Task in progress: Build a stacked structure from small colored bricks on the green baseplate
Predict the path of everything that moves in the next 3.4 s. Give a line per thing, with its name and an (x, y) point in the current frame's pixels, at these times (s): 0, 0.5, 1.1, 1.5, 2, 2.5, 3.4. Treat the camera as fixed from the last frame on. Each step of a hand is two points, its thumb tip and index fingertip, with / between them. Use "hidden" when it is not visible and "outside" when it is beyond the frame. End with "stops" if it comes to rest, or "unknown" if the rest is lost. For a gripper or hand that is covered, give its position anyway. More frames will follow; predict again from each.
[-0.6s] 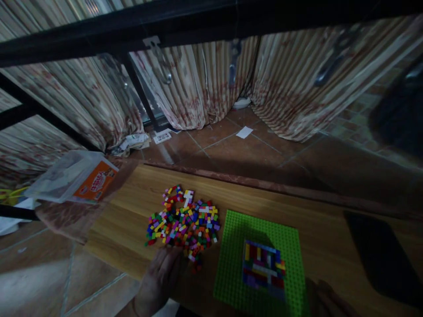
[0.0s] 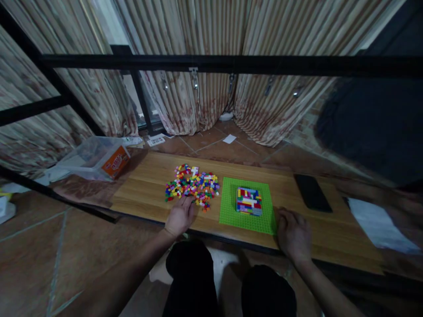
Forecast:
small yellow and white brick piece: hidden hidden hidden hidden hidden (195, 171) (236, 183)
left hand: (192, 205)/(196, 201) (191, 205)/(195, 201) (212, 174)/(217, 173) (186, 167)/(187, 163) (190, 172)/(194, 169) (192, 172)/(194, 171) (236, 186)/(238, 182)
right hand: (281, 218)/(278, 213) (286, 219)/(279, 216) (247, 180)/(243, 179) (243, 183)/(238, 181) (241, 186)/(235, 183) (242, 185)/(236, 183) (243, 183)/(236, 182)

